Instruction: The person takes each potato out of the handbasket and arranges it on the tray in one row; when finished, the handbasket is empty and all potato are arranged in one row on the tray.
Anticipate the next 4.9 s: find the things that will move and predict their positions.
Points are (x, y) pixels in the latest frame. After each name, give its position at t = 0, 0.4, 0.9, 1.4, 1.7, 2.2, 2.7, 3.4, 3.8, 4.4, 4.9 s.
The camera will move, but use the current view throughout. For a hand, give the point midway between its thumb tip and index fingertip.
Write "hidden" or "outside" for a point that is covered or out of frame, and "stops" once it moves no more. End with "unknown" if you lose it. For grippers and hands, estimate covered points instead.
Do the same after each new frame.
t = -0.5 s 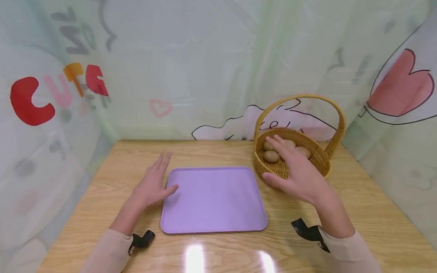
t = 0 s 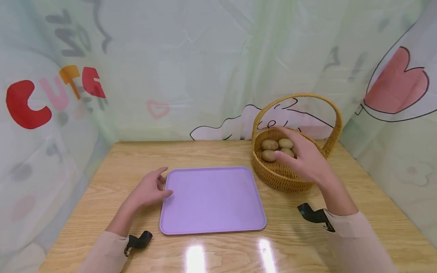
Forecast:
right hand: (285, 139) (289, 133) (290, 130) (289, 128) (285, 130) (280, 136) (276, 142) (274, 152) (275, 154) (273, 157) (276, 150)

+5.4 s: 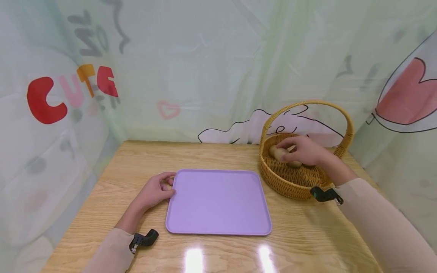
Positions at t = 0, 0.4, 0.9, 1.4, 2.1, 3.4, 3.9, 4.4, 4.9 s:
small light-brown potato: (281, 155) (278, 156) (268, 156) (253, 158) (234, 157) (197, 170) (185, 175) stops
right hand: (288, 153) (285, 155) (276, 155) (261, 156) (242, 155) (204, 166) (193, 171) (193, 171) (212, 166)

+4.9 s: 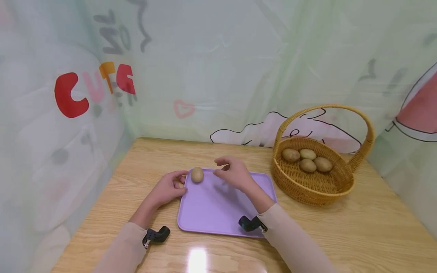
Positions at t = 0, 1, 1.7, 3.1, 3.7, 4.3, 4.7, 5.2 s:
right hand: (225, 167) (288, 145) (309, 135) (301, 139) (294, 150) (294, 155) (296, 151) (303, 148)

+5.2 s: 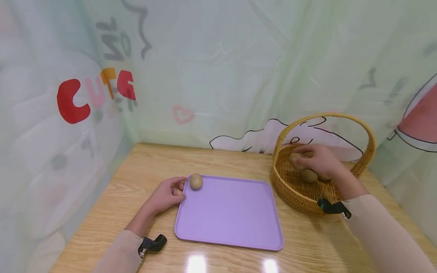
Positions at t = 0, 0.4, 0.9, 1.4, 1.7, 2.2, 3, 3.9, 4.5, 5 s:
large brown potato: (298, 160) (297, 160) (284, 164) (259, 169) (241, 173) (219, 179) (213, 183) stops
right hand: (303, 155) (304, 154) (293, 159) (268, 164) (250, 168) (227, 173) (222, 177) (267, 173) (326, 168) (325, 157)

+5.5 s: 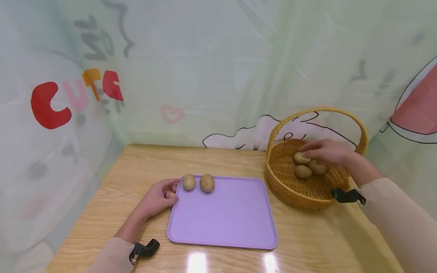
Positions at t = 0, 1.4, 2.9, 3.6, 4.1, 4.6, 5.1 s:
small olive-brown potato: (302, 172) (296, 172) (295, 160) (294, 164) (278, 171) (256, 178) (239, 183)
right hand: (310, 153) (301, 170) (302, 159) (301, 162) (285, 169) (265, 176) (247, 178)

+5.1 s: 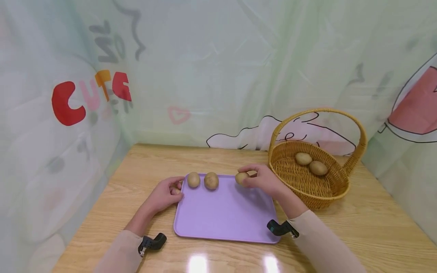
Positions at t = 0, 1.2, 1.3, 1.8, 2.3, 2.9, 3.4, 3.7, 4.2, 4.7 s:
small olive-brown potato: (242, 180) (230, 180) stops
right hand: (250, 176) (239, 176) (240, 176) (246, 176) (257, 177) (278, 169) (292, 155) (299, 149) (308, 142) (307, 149)

